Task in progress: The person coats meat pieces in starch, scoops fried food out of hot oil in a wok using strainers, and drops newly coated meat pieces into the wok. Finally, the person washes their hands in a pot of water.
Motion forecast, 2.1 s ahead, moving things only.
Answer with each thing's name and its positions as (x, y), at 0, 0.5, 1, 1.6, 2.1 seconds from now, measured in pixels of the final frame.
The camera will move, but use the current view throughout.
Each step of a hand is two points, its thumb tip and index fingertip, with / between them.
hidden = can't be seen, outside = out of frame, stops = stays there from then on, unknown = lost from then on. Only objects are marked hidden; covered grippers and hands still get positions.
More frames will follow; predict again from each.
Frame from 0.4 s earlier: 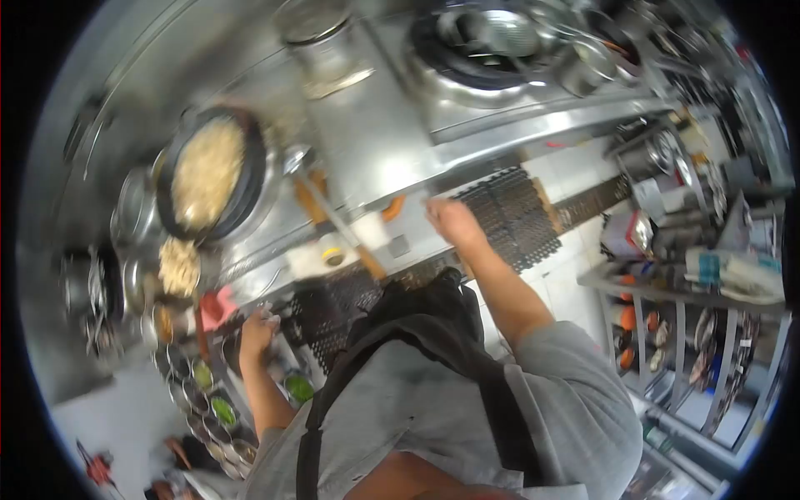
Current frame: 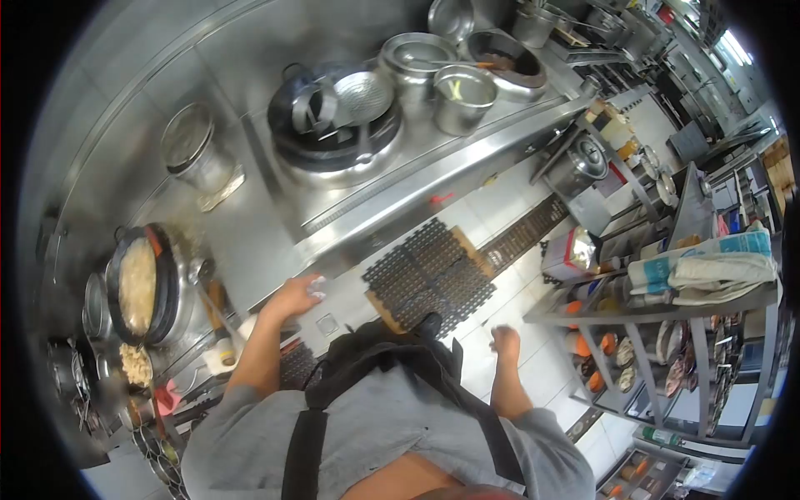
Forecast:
crumpled clear plastic wrap: (318, 287) (393, 171) (415, 87) (411, 73) (382, 49)
small steel pot of water with green stalks: (462, 99) (462, 99) (463, 91) (460, 80) (460, 80)
left hand: (318, 298)/(317, 280) (401, 179)/(399, 165) (423, 90)/(417, 82) (417, 73)/(409, 71) (372, 47)/(373, 50)
right hand: (493, 328)/(496, 326) (517, 255)/(516, 255) (486, 71)/(485, 72) (433, 47)/(433, 49) (391, 34)/(388, 35)

